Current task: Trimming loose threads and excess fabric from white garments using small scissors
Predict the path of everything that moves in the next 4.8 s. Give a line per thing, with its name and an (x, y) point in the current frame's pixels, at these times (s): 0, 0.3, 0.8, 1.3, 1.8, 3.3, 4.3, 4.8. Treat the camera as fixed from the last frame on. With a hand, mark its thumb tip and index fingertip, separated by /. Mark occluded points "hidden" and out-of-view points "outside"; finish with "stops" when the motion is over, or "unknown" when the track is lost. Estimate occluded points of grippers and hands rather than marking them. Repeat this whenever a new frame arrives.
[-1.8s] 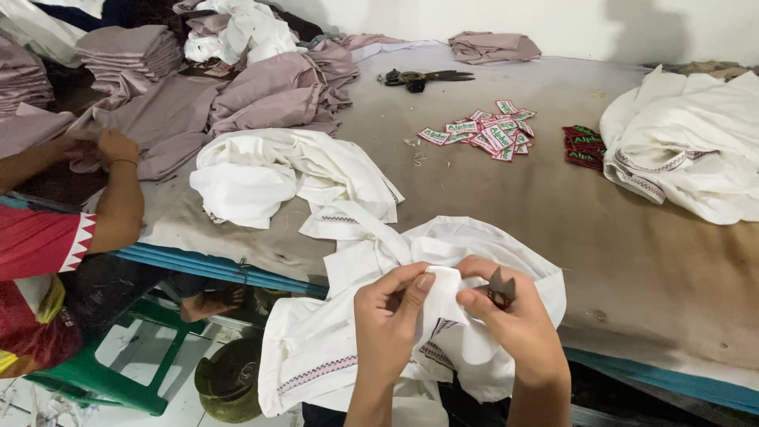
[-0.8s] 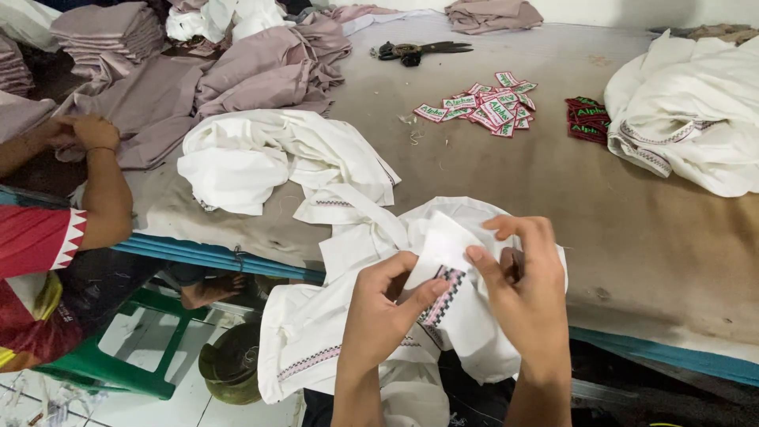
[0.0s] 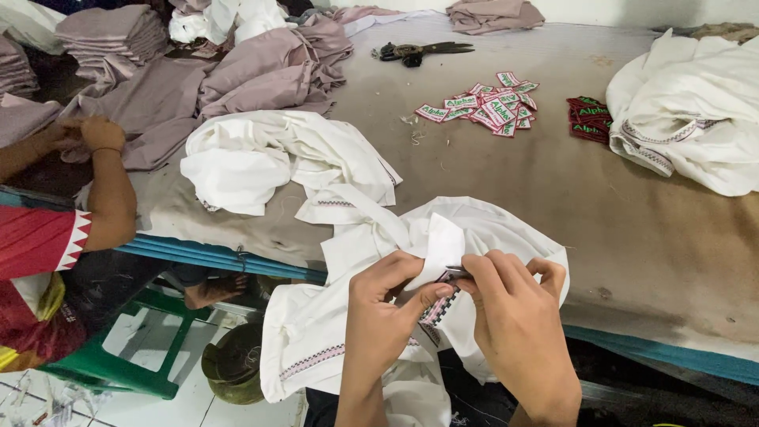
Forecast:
white garment with embroidered trim: (427, 270) (427, 265) (438, 271) (436, 282) (426, 286) (423, 259) (444, 287) (442, 288)
small thread snips: (455, 274) (480, 267) (506, 264) (501, 282) (501, 286) (470, 307) (516, 270) (523, 265)
left hand: (451, 284)/(443, 275) (446, 280)/(445, 271) (439, 285)/(451, 281) (422, 263)/(428, 263) (404, 259)/(407, 271) (439, 301)/(457, 305) (435, 264)/(439, 280) (426, 259)/(437, 278)
right hand: (470, 276)/(467, 269) (490, 272)/(476, 268) (465, 264)/(470, 279) (453, 286)/(474, 295) (450, 289)/(464, 294) (473, 318)/(482, 325) (481, 260)/(502, 282) (490, 250)/(507, 283)

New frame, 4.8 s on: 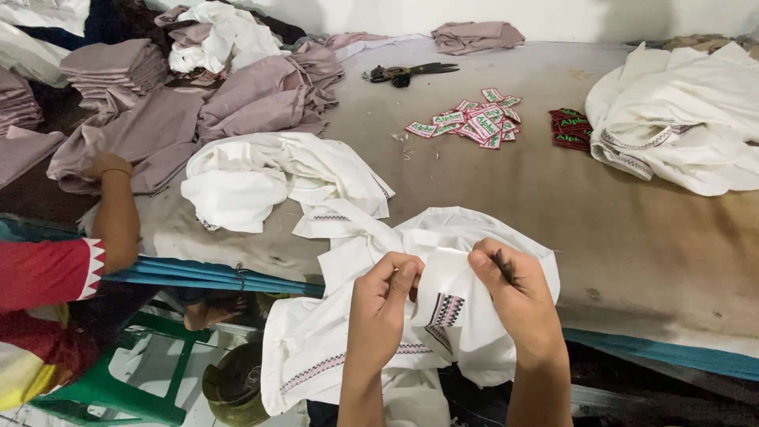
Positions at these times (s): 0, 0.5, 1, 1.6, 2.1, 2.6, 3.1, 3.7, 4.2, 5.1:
white garment with embroidered trim: (429, 291) (438, 296) (440, 277) (442, 271) (440, 285) (432, 260) (480, 292) (375, 305) (389, 332) (392, 309)
small thread snips: (504, 266) (508, 268) (504, 270) (504, 269) (524, 258) (547, 264) (710, 283) (524, 317) (469, 303) (550, 291)
left hand: (412, 263)/(424, 282) (433, 276)/(431, 293) (445, 287)/(435, 296) (442, 281)/(431, 290) (430, 275)/(432, 294) (464, 329)/(460, 287) (473, 324)/(476, 296) (450, 300)/(449, 289) (270, 316)/(278, 310) (311, 279)/(273, 244)
right hand: (473, 252)/(490, 283) (478, 253)/(491, 284) (472, 254)/(491, 288) (473, 254)/(494, 286) (496, 240)/(504, 276) (516, 238)/(509, 267) (690, 250)/(673, 278) (479, 332)/(522, 328) (438, 325)/(438, 314) (510, 282)/(502, 281)

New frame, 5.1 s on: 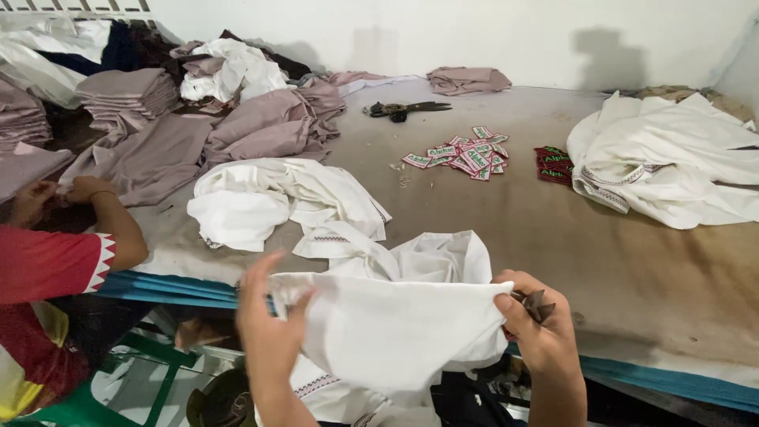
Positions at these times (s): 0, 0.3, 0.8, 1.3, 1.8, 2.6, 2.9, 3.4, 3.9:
white garment with embroidered trim: (391, 320) (423, 336) (421, 325) (409, 327) (371, 310) (375, 313) (373, 311) (367, 314) (366, 313)
small thread snips: (535, 306) (549, 304) (570, 301) (576, 302) (517, 337) (524, 325) (543, 313) (489, 320) (473, 311)
left hand: (317, 291)/(283, 257) (442, 315)/(435, 300) (414, 292)/(415, 300) (339, 264)/(350, 274) (461, 319)/(466, 310) (452, 303)/(462, 312) (450, 300)/(458, 308) (445, 298)/(456, 303) (449, 301)/(459, 309)
right hand: (500, 297)/(492, 297) (515, 292)/(509, 283) (534, 287)/(526, 284) (541, 287)/(531, 284) (481, 321)/(468, 319) (478, 307)/(479, 314) (523, 279)/(522, 292) (479, 328)/(479, 310) (467, 322)/(471, 305)

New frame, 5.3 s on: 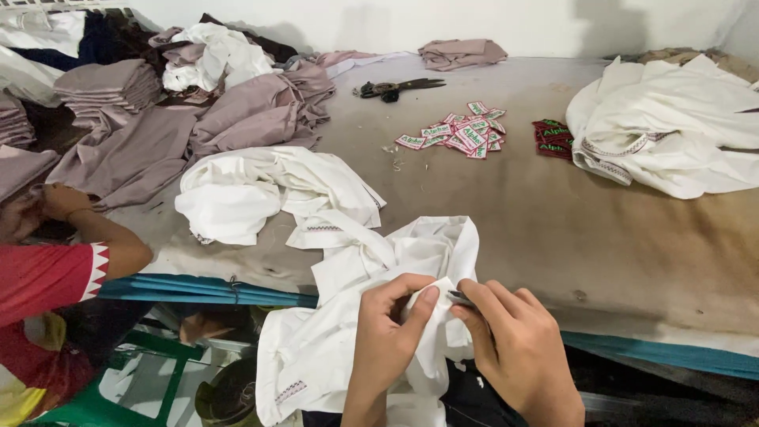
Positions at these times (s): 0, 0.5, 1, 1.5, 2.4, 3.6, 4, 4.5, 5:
small thread snips: (463, 299) (470, 302) (464, 298) (495, 288) (537, 299) (467, 321) (469, 324) (488, 329) (472, 323)
left hand: (435, 288)/(445, 295) (426, 286)/(438, 293) (439, 298)/(449, 306) (433, 294)/(443, 301) (428, 296)/(439, 308) (424, 299)/(432, 317) (432, 303)/(441, 319) (420, 303)/(430, 317) (427, 302)/(434, 316)
right hand: (460, 306)/(460, 295) (466, 310)/(465, 294) (462, 306)/(452, 306) (490, 294)/(474, 292) (500, 285)/(502, 294) (477, 336)/(469, 309) (477, 333)/(468, 316) (492, 346)/(477, 325) (476, 337)/(467, 325)

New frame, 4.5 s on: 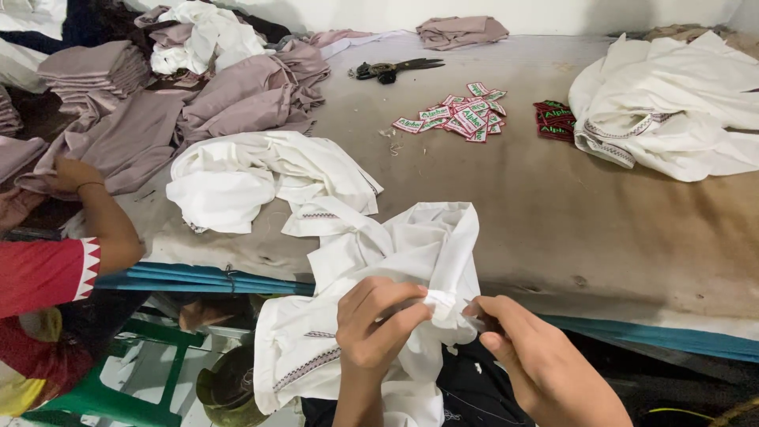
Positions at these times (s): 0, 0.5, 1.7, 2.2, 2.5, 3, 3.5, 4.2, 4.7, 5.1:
white garment with embroidered trim: (334, 291) (342, 284) (379, 268) (412, 286) (421, 285) (343, 280) (351, 280) (355, 280) (352, 279) (390, 259)
small thread snips: (484, 319) (467, 313) (463, 324) (480, 339) (483, 350) (481, 352) (449, 344) (446, 343) (449, 326) (494, 307)
left hand: (412, 295)/(423, 309) (420, 293)/(427, 307) (393, 301)/(395, 315) (388, 291)/(408, 308) (414, 305)/(418, 307) (427, 317)/(408, 328) (429, 338)/(418, 328) (431, 331)/(420, 326) (420, 304)/(409, 305) (382, 296)/(385, 299)
right hand: (488, 337)/(472, 315) (471, 328)/(462, 315) (474, 337)/(459, 322) (448, 304)/(448, 306) (458, 311)/(460, 315) (460, 369)/(480, 344) (443, 356)/(457, 347) (450, 348)/(454, 351) (443, 339)/(453, 336) (464, 311)/(465, 289)

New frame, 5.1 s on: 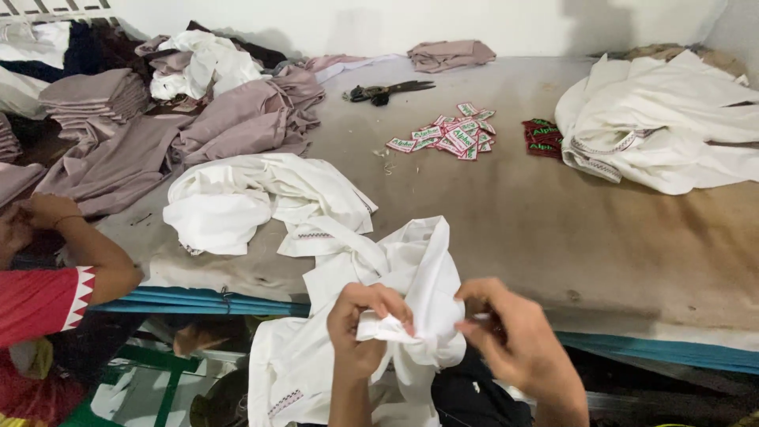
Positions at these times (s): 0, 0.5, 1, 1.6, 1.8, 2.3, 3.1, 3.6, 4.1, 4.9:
white garment with embroidered trim: (385, 275) (385, 286) (363, 312) (405, 331) (400, 331) (402, 341) (410, 344) (412, 336) (413, 336) (406, 337)
small thread snips: (489, 320) (477, 303) (474, 298) (497, 302) (484, 301) (480, 299) (497, 297) (495, 295) (480, 329) (475, 342)
left hand: (378, 312)/(381, 316) (369, 324)/(362, 322) (409, 424)/(438, 378) (418, 289)/(417, 284) (419, 291)/(410, 288) (426, 293)/(431, 304) (449, 308)/(443, 283) (434, 297)/(437, 301) (428, 284)/(432, 295) (410, 293)/(416, 309)
right hand: (459, 325)/(460, 304) (441, 305)/(434, 282) (448, 284)/(437, 285) (469, 278)/(470, 285) (467, 292)/(457, 288) (442, 298)/(448, 306) (459, 289)/(455, 295) (461, 290)/(459, 300) (456, 304)/(441, 318) (443, 342)/(455, 324)

